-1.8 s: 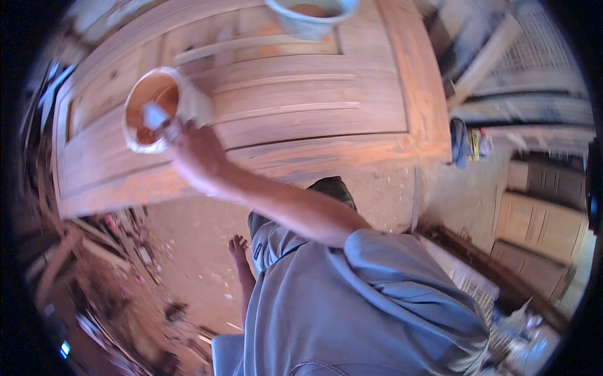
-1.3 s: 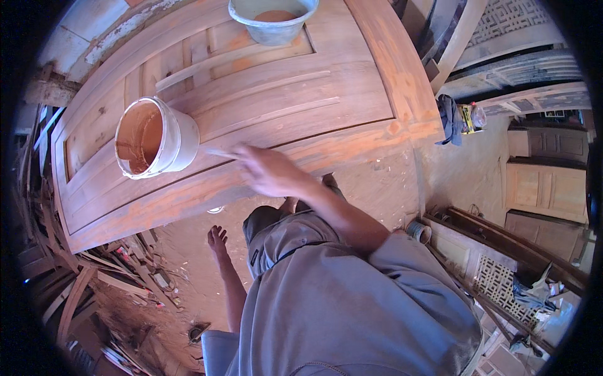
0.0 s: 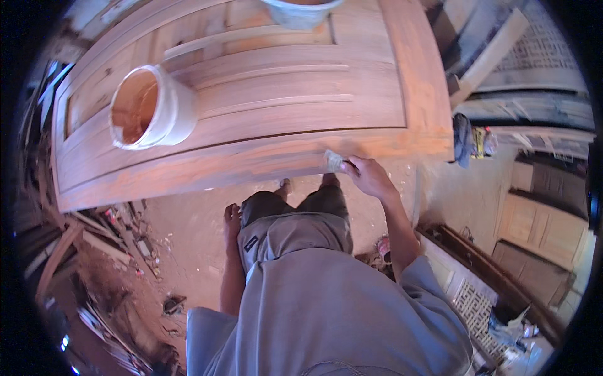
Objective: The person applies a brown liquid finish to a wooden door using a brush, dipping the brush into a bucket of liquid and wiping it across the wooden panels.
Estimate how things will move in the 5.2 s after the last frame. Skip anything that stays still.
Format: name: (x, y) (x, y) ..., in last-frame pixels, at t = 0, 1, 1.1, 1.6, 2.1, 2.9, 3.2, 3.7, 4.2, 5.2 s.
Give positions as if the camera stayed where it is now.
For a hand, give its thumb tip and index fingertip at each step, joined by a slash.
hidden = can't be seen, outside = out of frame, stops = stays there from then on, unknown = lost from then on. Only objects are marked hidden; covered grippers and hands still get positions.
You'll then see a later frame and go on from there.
putty knife with metal blade: (343, 164) (179, 91) (178, 87) (169, 91) (165, 104) (181, 84) (173, 81) (144, 89) (148, 104) (150, 108)
left hand: (234, 206)/(235, 204) (233, 215)/(234, 214) (232, 215)/(234, 214) (232, 234)/(237, 232) (186, 205)/(191, 203) (151, 195)/(158, 192) stops
right hand: (344, 166)/(350, 165) (186, 101)/(183, 97) (186, 97)/(184, 94) (182, 69)/(168, 82) (177, 85)/(165, 95) (178, 90)/(200, 92) (178, 87)/(194, 82) (150, 90)/(151, 87) (153, 103)/(160, 104) (158, 112)/(162, 112)

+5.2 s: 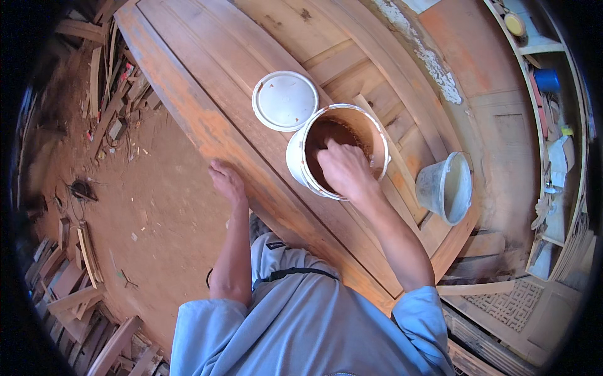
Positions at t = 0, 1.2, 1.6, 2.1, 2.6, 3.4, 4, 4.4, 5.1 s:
putty knife with metal blade: (329, 143) (369, 168) (372, 224) (412, 296) (407, 316) (424, 280) (426, 275) (431, 270) (440, 265)
left hand: (215, 160)/(218, 163) (212, 161)/(214, 163) (216, 158)/(205, 153) (202, 131)/(199, 137) (253, 182)/(248, 175) (363, 264)/(356, 252) stops
right hand: (333, 162)/(331, 161) (372, 194)/(372, 172) (381, 240)/(371, 223) (413, 300)/(413, 294) (409, 321)/(408, 311) (423, 280)/(424, 281) (426, 274)/(428, 277) (431, 269)/(430, 272) (441, 269)/(445, 263)

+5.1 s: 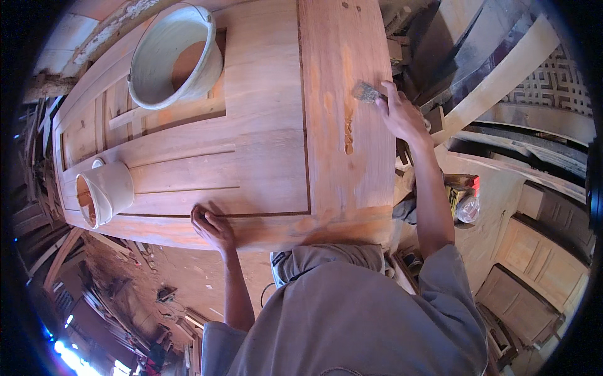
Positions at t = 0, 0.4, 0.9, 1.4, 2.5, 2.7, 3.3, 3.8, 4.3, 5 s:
putty knife with metal blade: (374, 95) (355, 99) (364, 167) (377, 127) (344, 114) (351, 142) (354, 106) (347, 82) (343, 70) (341, 55)
right hand: (378, 99)/(383, 84) (362, 114)/(355, 98) (364, 184)/(359, 166) (375, 128)/(379, 128) (349, 124)/(349, 115) (350, 152)/(350, 139) (349, 102)/(361, 102) (338, 83)/(354, 82) (335, 69)/(352, 69) (333, 54)/(350, 54)

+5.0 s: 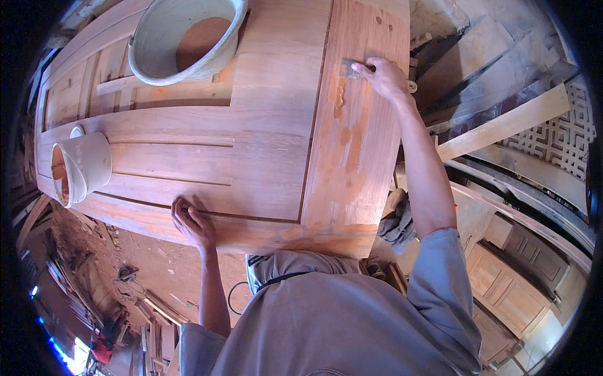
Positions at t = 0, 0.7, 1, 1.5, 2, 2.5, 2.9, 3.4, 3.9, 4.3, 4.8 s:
putty knife with metal blade: (361, 69) (346, 75) (343, 125) (372, 86) (367, 65) (363, 56) (370, 50) (367, 36) (348, 52) (349, 89) (383, 122)
right hand: (354, 66)/(368, 70) (348, 83)/(348, 79) (349, 136)/(345, 131) (371, 89)/(376, 87) (362, 65)/(373, 66) (358, 53)/(369, 55) (362, 47)/(375, 52) (370, 36)/(381, 33) (350, 57)/(355, 61) (349, 101)/(353, 104) (384, 129)/(384, 128)

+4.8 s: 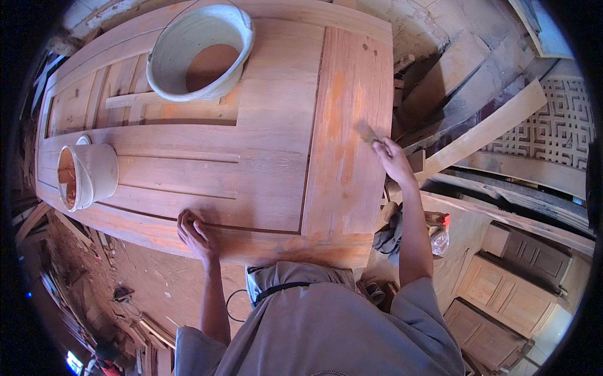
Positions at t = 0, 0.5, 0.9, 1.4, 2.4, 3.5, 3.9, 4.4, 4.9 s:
putty knife with metal blade: (373, 139) (363, 126) (364, 116) (367, 100) (349, 124) (365, 97) (367, 91) (365, 83) (365, 79)
right hand: (375, 144)/(375, 145) (360, 128)/(369, 128) (361, 116)/(370, 116) (362, 100)/(370, 104) (350, 130)/(351, 130) (361, 96)/(369, 97) (361, 90)/(371, 93) (358, 83)/(370, 86) (369, 84)/(369, 77)

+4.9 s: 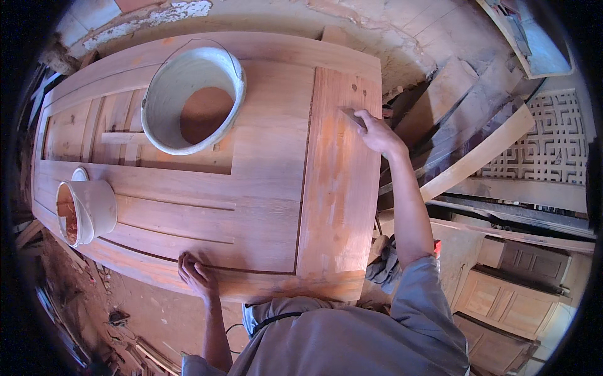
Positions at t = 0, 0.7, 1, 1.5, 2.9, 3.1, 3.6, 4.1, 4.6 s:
putty knife with metal blade: (356, 120) (347, 145) (341, 188) (358, 249) (369, 114) (365, 118) (365, 132) (369, 114) (367, 127)
right hand: (360, 126)/(360, 118) (353, 150)/(353, 153) (338, 196)/(333, 187) (365, 249)/(353, 242) (372, 122)/(369, 121) (370, 127)/(368, 127) (363, 138)/(361, 131) (371, 122)/(370, 121) (367, 130)/(367, 128)

